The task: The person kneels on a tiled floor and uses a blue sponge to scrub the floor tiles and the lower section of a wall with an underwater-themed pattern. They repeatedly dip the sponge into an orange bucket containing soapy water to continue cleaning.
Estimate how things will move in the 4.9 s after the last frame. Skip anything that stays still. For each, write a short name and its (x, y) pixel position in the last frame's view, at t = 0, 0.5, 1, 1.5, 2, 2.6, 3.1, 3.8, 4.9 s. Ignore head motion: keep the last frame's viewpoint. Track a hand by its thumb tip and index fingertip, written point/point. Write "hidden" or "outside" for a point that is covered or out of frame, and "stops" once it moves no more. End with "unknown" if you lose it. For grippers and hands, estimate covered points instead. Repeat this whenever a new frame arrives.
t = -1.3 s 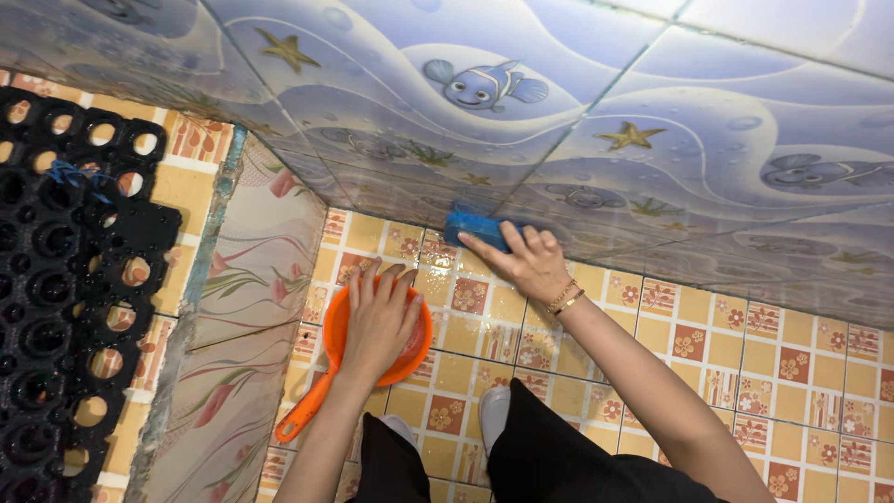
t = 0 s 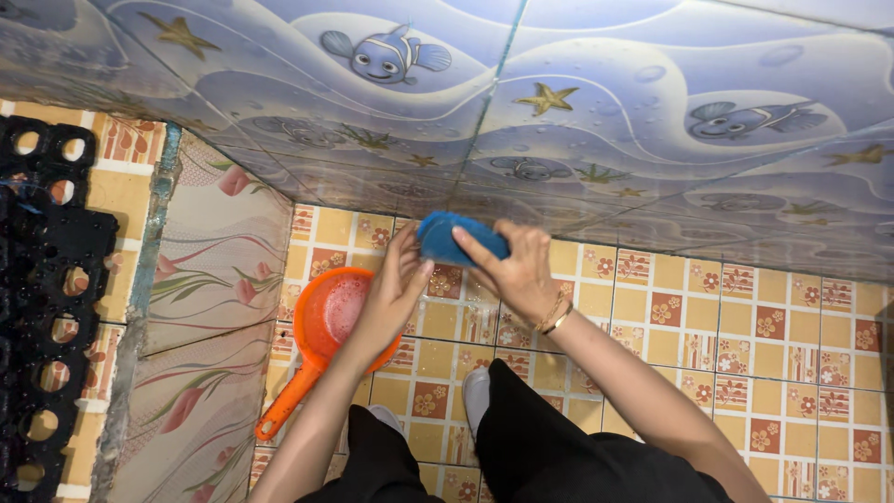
blue scrub brush: (461, 240) (480, 256) (484, 213) (483, 219) (473, 216) (488, 215) (514, 224) (545, 215) (588, 221)
left hand: (428, 262)/(413, 223) (474, 261)/(467, 235) (419, 256)/(429, 248) (420, 283)/(423, 272) (409, 291)/(407, 277) (413, 291)/(410, 277) (428, 286)/(425, 273) (445, 288)/(444, 274) (474, 288)/(471, 275)
right hand: (464, 263)/(457, 234) (479, 278)/(501, 233) (478, 233)/(480, 213) (476, 238)/(470, 217) (468, 238)/(455, 216) (481, 240)/(477, 218) (505, 243)/(502, 221) (536, 230)/(546, 220) (569, 238)/(601, 218)

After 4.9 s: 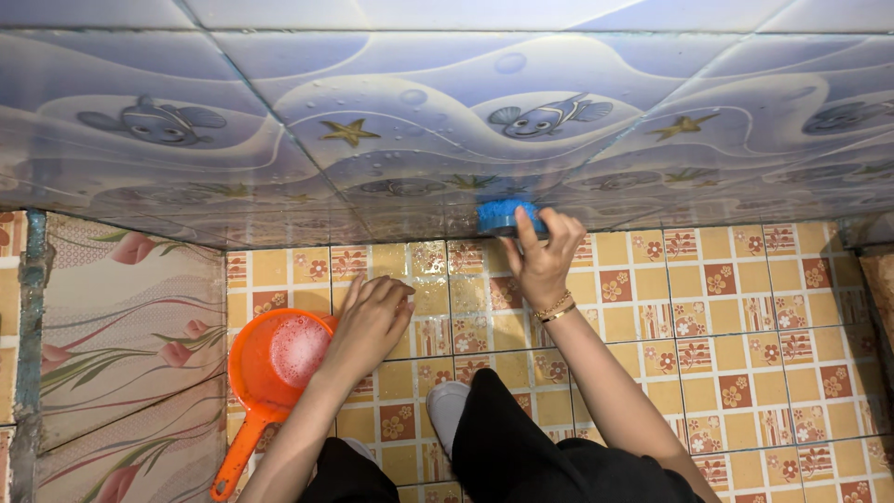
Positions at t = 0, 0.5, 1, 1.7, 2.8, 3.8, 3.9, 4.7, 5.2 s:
blue scrub brush: (510, 218) (521, 220) (457, 234) (421, 244) (414, 240) (457, 244) (464, 239) (491, 243) (501, 243)
left hand: (409, 306)/(407, 293) (412, 305)/(412, 292) (394, 312)/(392, 298) (355, 320)/(350, 306) (358, 322)/(354, 307) (373, 316)/(371, 301) (376, 315)/(377, 303) (398, 308)/(399, 294) (401, 307)/(402, 293)
right hand: (499, 238)/(517, 214) (508, 240)/(520, 215) (451, 255)/(436, 237) (426, 257)/(390, 244) (413, 258)/(385, 246) (463, 259)/(435, 245) (465, 256)/(444, 243) (495, 267)/(469, 244) (504, 258)/(478, 244)

